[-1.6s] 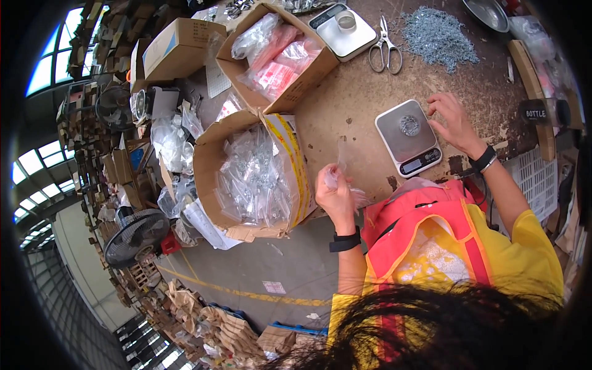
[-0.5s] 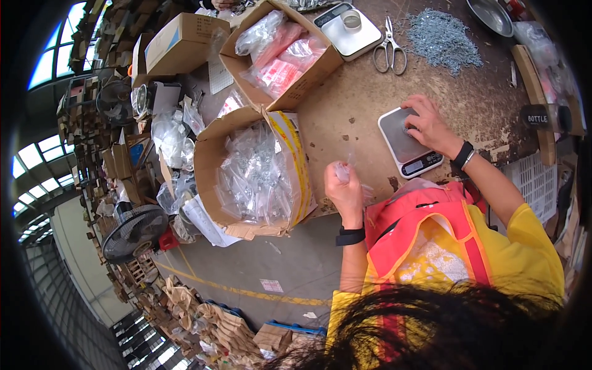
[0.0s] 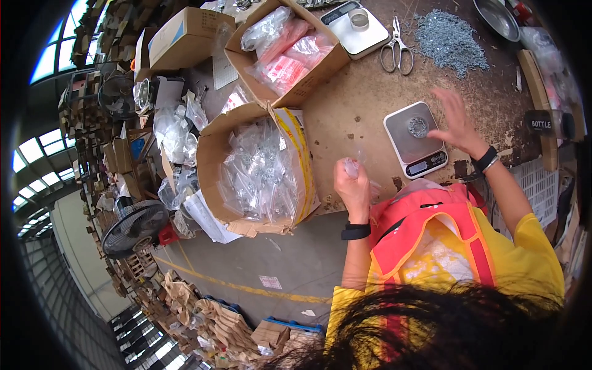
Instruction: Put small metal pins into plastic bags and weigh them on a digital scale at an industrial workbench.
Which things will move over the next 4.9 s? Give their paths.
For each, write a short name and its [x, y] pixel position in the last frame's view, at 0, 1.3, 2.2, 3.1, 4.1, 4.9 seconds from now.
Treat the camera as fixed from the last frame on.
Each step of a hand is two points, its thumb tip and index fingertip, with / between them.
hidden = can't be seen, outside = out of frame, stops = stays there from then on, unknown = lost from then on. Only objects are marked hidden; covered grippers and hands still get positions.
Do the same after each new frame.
small clear measuring cup: [418, 128] [384, 145] [467, 73] [415, 129] stops
bundle of empty zip bags with red strips: [357, 175] [377, 174] [361, 181] [358, 184] [360, 180] [364, 175]
small clear zip bag: [360, 157] [378, 155] [369, 157] [369, 163] [369, 160] [375, 157]
left hand: [356, 163]/[353, 162] [381, 163]/[377, 151] [361, 166]/[362, 160] [358, 172]/[361, 171] [362, 166]/[363, 164] [366, 158]/[366, 156]
right hand: [432, 125]/[434, 94] [385, 161]/[398, 140] [457, 73]/[470, 65] [446, 69]/[456, 59] [422, 131]/[421, 126] [386, 147]/[381, 140]

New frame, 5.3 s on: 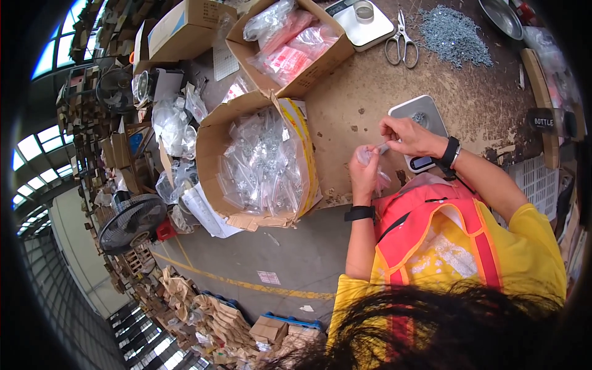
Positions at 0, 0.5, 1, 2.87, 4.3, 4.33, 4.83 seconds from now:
bundle of empty zip bags with red strips: [372, 167] [360, 173] [275, 220] [382, 163] [385, 174] [384, 174] [385, 167]
left hand: [376, 149]/[375, 148] [366, 156]/[365, 154] [266, 196]/[259, 191] [371, 140]/[371, 136] [395, 152]/[395, 149] [395, 150]/[395, 147] [395, 153]/[390, 152]
right hand: [391, 142]/[386, 132] [389, 143]/[392, 139] [463, 77]/[468, 73] [401, 159]/[403, 147] [409, 141]/[398, 114] [409, 145]/[397, 120] [407, 134]/[407, 119]

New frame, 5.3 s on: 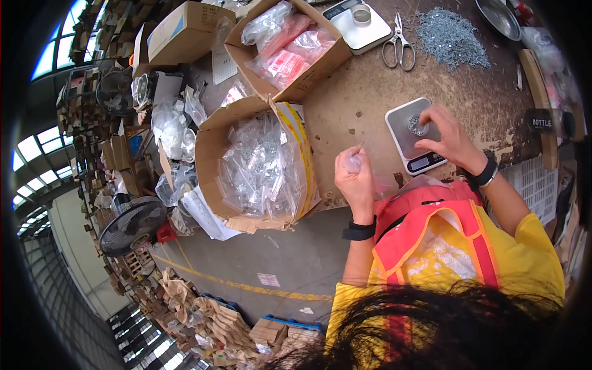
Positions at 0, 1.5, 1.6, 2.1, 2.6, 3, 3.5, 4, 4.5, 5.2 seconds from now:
small clear measuring cup: [418, 125] [419, 117] [454, 94] [469, 57] [463, 70] [460, 59] [446, 101] [423, 124] stops
bundle of empty zip bags with red strips: [361, 172] [379, 172] [370, 176] [366, 175] [365, 177] [364, 177] stops
small clear zip bag: [362, 150] [384, 153] [376, 155] [375, 153] stops
left hand: [360, 151]/[360, 152] [378, 158]/[376, 148] [371, 161]/[369, 151] [371, 160]/[369, 152] [365, 160]/[368, 158] [365, 161]/[367, 157] [363, 161]/[365, 156] [361, 164]/[362, 164] [360, 164]/[361, 163] [361, 161]/[363, 156]
right hand: [420, 145]/[423, 124] [411, 130]/[422, 117] [445, 100]/[452, 89] [460, 65]/[468, 51] [456, 79]/[464, 64] [450, 61]/[461, 55] [443, 112]/[448, 89] [449, 90]/[456, 76] [451, 64]/[454, 59] [435, 112]/[436, 108]

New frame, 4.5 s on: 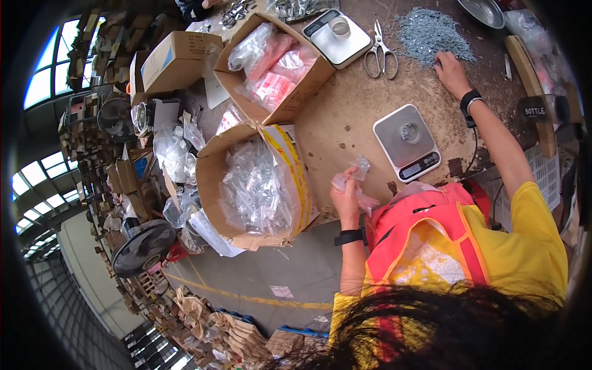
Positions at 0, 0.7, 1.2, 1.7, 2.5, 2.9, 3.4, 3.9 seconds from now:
right hand: [437, 64]/[439, 58] [422, 117]/[422, 114] [435, 87]/[435, 84] [439, 107]/[440, 104] [412, 138]/[412, 132] stops

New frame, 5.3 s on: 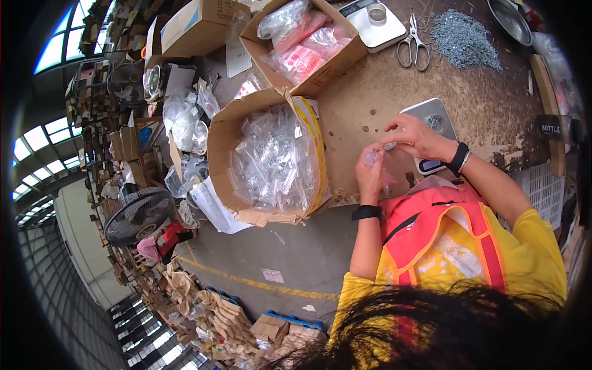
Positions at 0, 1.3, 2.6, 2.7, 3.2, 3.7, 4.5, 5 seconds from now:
bundle of empty zip bags with red strips: [377, 167] [378, 172] [385, 168] [386, 165] [394, 165] [394, 181] [393, 180] [398, 182]
small clear zip bag: hidden hidden hidden hidden [401, 139] [404, 144] [431, 136] [420, 162]
left hand: [383, 151]/[382, 147] [387, 155]/[386, 154] [369, 143]/[372, 141] [367, 143]/[367, 136] [383, 139]/[384, 129] [395, 149]/[398, 144] [380, 152]/[377, 164] [406, 159]/[404, 157]
right hand: [397, 149]/[390, 142] [403, 146]/[405, 142] [407, 160]/[409, 161] [411, 155]/[410, 155] [405, 144]/[407, 132] [422, 136]/[425, 134] [436, 126]/[437, 125] [426, 154]/[428, 150]

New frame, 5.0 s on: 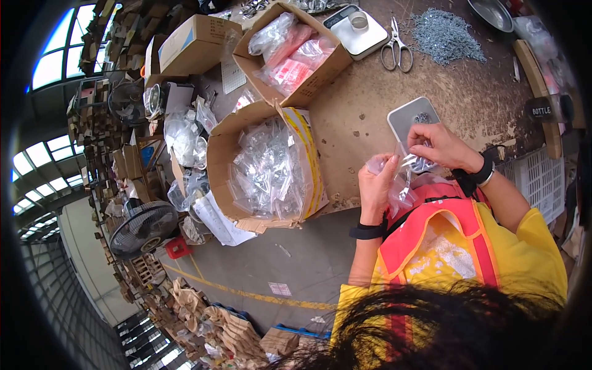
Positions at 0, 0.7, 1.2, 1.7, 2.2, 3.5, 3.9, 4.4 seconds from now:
small clear measuring cup: [422, 121] [422, 121] [422, 121] [424, 122] [402, 156] [448, 83] [459, 64] [424, 116]
bundle of empty zip bags with red strips: [389, 181] [382, 180] [366, 178] [380, 170] [388, 169] [378, 176] [376, 175] [372, 174]
small clear zip bag: [410, 159] [390, 166] [368, 156] [377, 150] [386, 151] [387, 154] [387, 154] [380, 153]
left hand: [395, 157]/[394, 156] [382, 160]/[379, 161] [365, 164]/[361, 167] [378, 153]/[373, 157] [386, 154]/[382, 155] [376, 160]/[378, 155] [375, 160]/[375, 155] [370, 159]/[372, 159]
right hand: [414, 150]/[416, 146] [412, 154]/[421, 151] [424, 66]/[427, 64] [426, 135]/[425, 106] [401, 164]/[395, 141] [446, 76]/[458, 77] [447, 62]/[460, 55] [427, 129]/[425, 105]

